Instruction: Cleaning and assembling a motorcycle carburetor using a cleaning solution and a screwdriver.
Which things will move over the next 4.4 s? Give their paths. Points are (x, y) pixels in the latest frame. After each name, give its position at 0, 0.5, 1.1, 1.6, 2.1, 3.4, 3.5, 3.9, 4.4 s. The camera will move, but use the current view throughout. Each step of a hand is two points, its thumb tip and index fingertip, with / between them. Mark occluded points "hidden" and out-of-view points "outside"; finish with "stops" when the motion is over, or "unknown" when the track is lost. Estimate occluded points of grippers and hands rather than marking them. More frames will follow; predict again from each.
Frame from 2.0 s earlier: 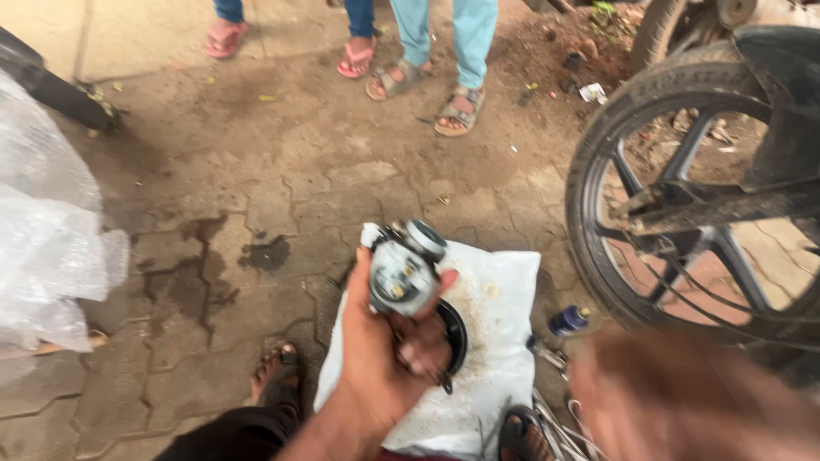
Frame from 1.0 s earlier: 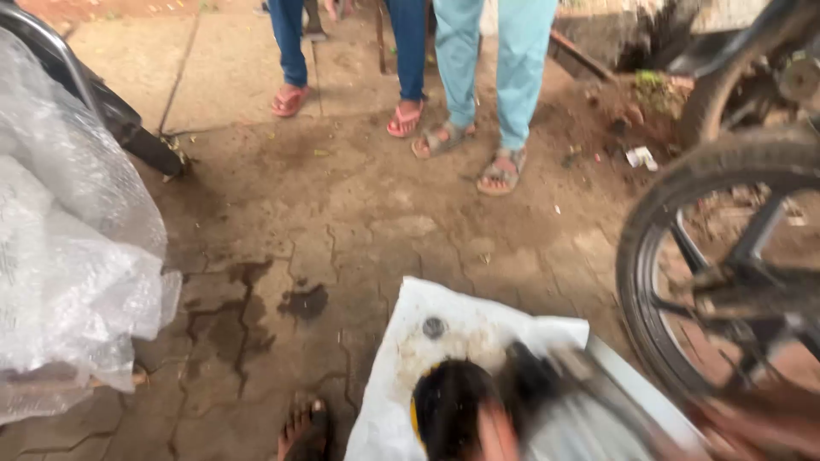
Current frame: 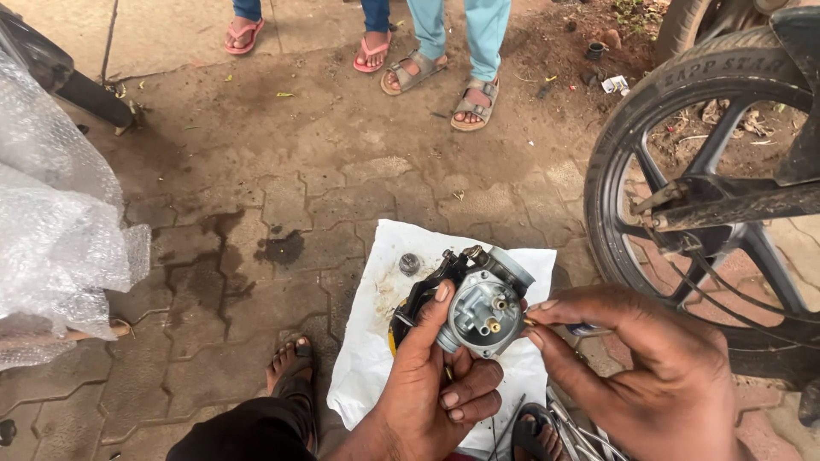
silver carburetor body: (482, 307) (487, 304) (477, 296) (477, 292) (477, 289) (466, 283) stops
brass main jet: (528, 321) (516, 302) (509, 310) (511, 309) (508, 306) (487, 291) stops
left hand: (440, 287)/(495, 324) (456, 294)/(484, 335) (456, 290)/(469, 336) (459, 287)/(471, 327) (462, 284)/(477, 320) (445, 274)/(468, 303) stops
right hand: (538, 338)/(546, 310) (538, 324)/(557, 307) (530, 328)/(544, 307) (531, 326)/(545, 307) (518, 322)/(532, 299) (497, 300)/(513, 293) (495, 298)/(514, 295) stops

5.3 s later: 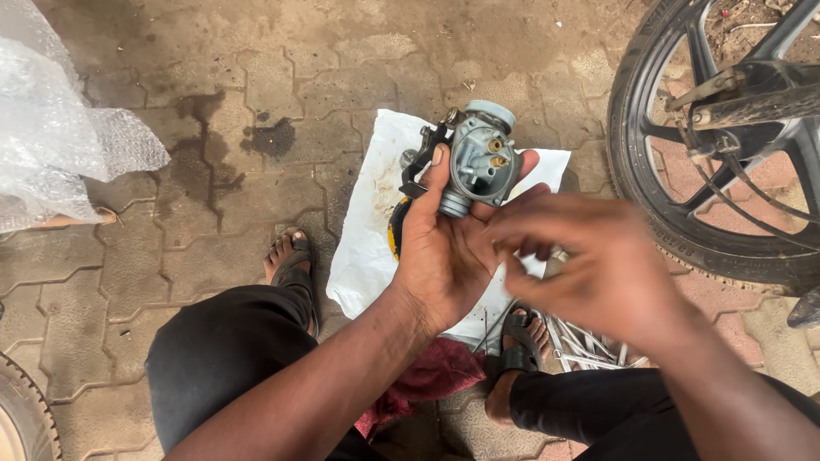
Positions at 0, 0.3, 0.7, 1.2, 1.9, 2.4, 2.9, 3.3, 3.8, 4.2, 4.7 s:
silver carburetor body: (479, 156) (489, 160) (493, 164) (493, 161) (448, 124) (433, 124) (437, 122) (435, 112) (438, 110) (441, 114) (427, 96)
brass main jet: (497, 161) (510, 168) (523, 177) (524, 175) (464, 137) (434, 147) (446, 144) (436, 142) (441, 136) (444, 143) (437, 135)
thin brass pilot jet: (497, 246) (532, 182) (526, 187) (521, 183) hidden hidden hidden hidden hidden hidden hidden
red-handled screwdriver: (492, 327) (492, 327) (492, 327) (492, 327) (499, 311) (531, 275) (507, 302) (477, 334) (488, 375) (515, 387) (540, 358)
left hand: (434, 151)/(519, 156) (446, 158)/(517, 159) (463, 166)/(518, 173) (468, 164)/(517, 173) (416, 115)/(458, 125) (397, 108)/(453, 128) (403, 106)/(456, 131) (399, 97)/(451, 124) (398, 93)/(457, 116) (406, 93)/(461, 119) (399, 84)/(438, 79)
right hand: (510, 256)/(500, 228) (556, 193)/(565, 176) (534, 195)/(547, 183) (524, 205)/(539, 197) (482, 322)/(504, 319) (562, 250)/(555, 248) unknown

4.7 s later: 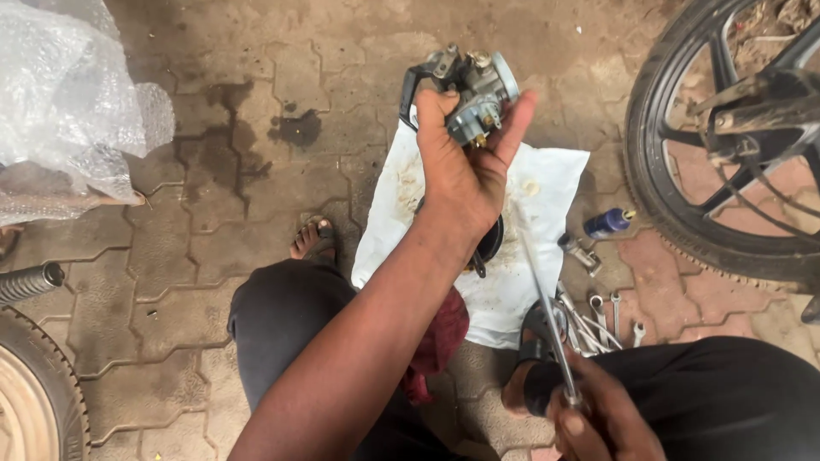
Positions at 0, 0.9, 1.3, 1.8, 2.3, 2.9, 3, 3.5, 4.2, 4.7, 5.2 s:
silver carburetor body: (474, 100) (488, 96) (489, 94) (498, 94) (475, 110) (467, 112) (468, 111) (471, 114) (460, 116) (472, 105) (471, 104)
brass main jet: (480, 140) (490, 150) (488, 150) (494, 154) (474, 164) (468, 164) (468, 164) (471, 165) (460, 165) (471, 156) (469, 158)
red-handled screwdriver: (562, 365) (554, 317) (552, 318) (542, 319) (519, 310) (515, 306) (513, 305) (512, 301) (613, 317) (519, 324) (513, 321)
left hand: (448, 87)/(484, 84) (466, 96)/(502, 78) (464, 96)/(501, 77) (475, 100)/(511, 75) (458, 117)/(470, 84) (451, 119)/(454, 88) (453, 119)/(455, 89) (456, 121)/(462, 95) (436, 83)/(465, 87) (449, 84)/(463, 78) (459, 91)/(474, 81)
right hand: (573, 407)/(570, 362) (562, 365)/(573, 359) (565, 369)/(572, 354) (572, 360)/(549, 339) (523, 297)/(512, 320) (516, 294)/(498, 308) (510, 300)/(504, 310) (505, 302)/(508, 308) (578, 372)/(570, 347) (529, 377)/(538, 334) (523, 374)/(532, 337)

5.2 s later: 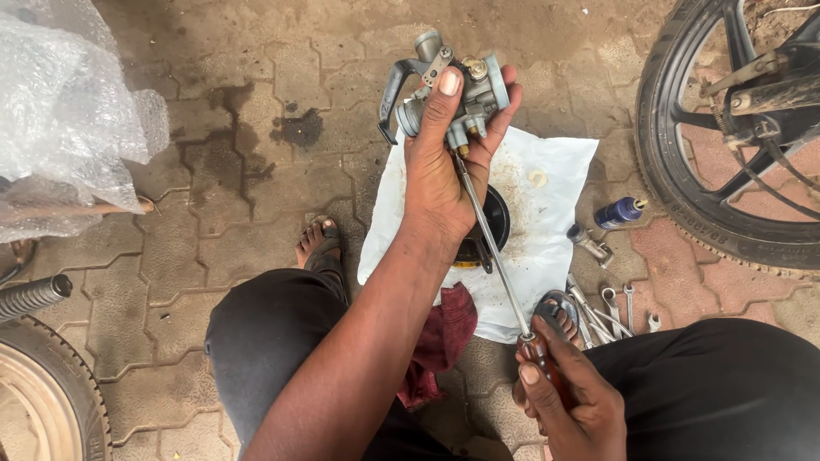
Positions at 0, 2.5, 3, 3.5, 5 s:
silver carburetor body: (461, 93) (491, 276) (489, 269) (485, 269) (500, 259)
brass main jet: (463, 150) (506, 314) (500, 308) (498, 308) (511, 304)
red-handled screwdriver: (519, 314) outside outside outside outside
left hand: (448, 81)/(465, 69) (491, 266)/(493, 249) (484, 261)/(492, 242) (485, 260)/(496, 247) (502, 256)/(510, 237)
right hand: (529, 368)/(539, 330) outside unknown

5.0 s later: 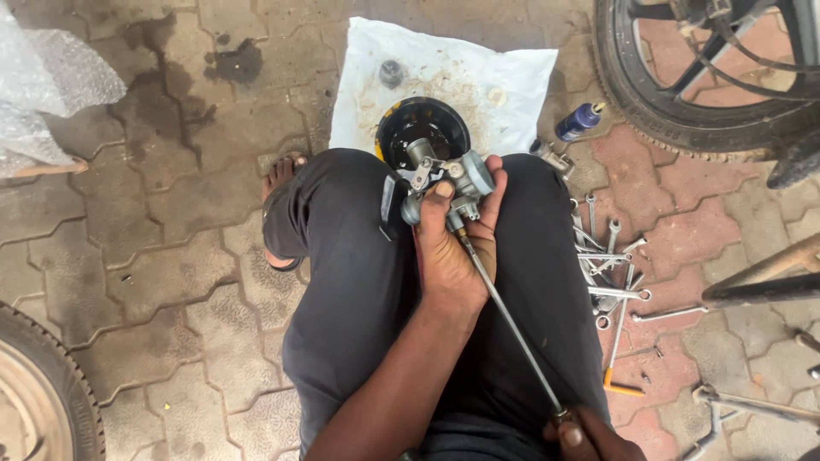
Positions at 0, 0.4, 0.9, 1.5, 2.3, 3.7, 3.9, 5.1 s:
silver carburetor body: (445, 186) (445, 194) (400, 146) (346, 29) (333, 13) (342, 0) (340, 1) (412, 51)
brass main jet: (460, 233) (461, 240) (407, 190) (347, 35) (338, 23) (339, 12) (336, 13) (414, 48)
red-handled screwdriver: (547, 387) (545, 396) (696, 316) (512, 217) (495, 152) (495, 152) (495, 152) hidden
cream plastic float: (497, 97) (497, 97) (497, 97) (497, 97) (497, 97) (496, 119) (487, 102) (528, 261)
left hand: (445, 182)/(454, 160) (445, 187)/(458, 169) (357, 135)/(381, 117) outside outside outside outside (362, 2)/(408, 31)
right hand: (565, 419)/(557, 423) (584, 417)/(550, 423) (690, 312)/(693, 297) (609, 214)/(610, 203) (497, 154)/(493, 151) (488, 139)/(495, 130) (500, 121)/(500, 121) (600, 307)/(607, 268)

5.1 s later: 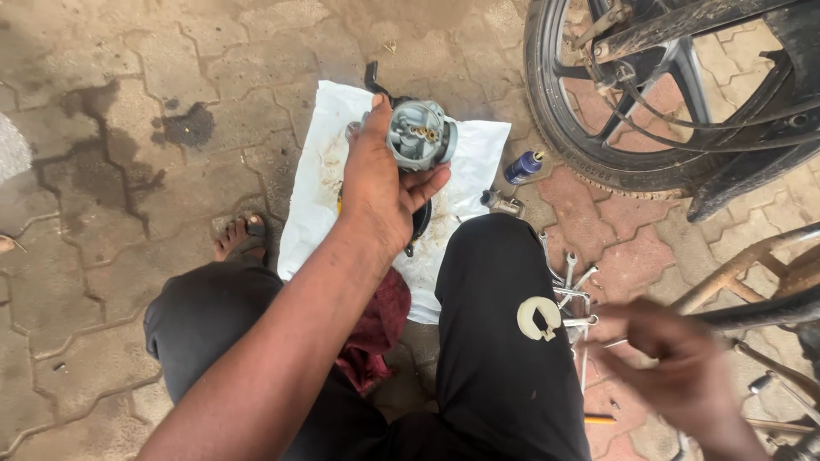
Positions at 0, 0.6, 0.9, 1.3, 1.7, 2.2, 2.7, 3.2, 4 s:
silver carburetor body: (419, 134) (461, 184) (481, 240) (474, 249) (471, 301) (468, 299) (438, 309) stops
brass main jet: (420, 132) hidden hidden hidden (451, 302) (461, 290) (479, 310) hidden hidden
cream plastic float: (538, 318) (538, 318) (538, 318) (538, 318) (538, 318) (538, 318) (538, 318) (532, 323) (557, 346)
small metal float needle: hidden (596, 306) (594, 318) (585, 305) (591, 312) (598, 319) (586, 334) (559, 347) (579, 356)
left hand: (378, 98)/(414, 118) (441, 136)/(461, 143) (487, 200)/(494, 207) (476, 201)/(481, 220) (404, 271)/(456, 267) (432, 313)/(453, 308) (488, 396)/(475, 380) (517, 328)/(548, 310) (570, 406)/(589, 341)
right hand: (605, 349)/(605, 313) (607, 301)/(601, 283) (609, 303)/(593, 286) (596, 312)/(588, 285) (605, 293)/(591, 284) (602, 321)/(592, 326) (598, 336)/(588, 328) (574, 352)/(564, 336) (585, 355)/(602, 349)

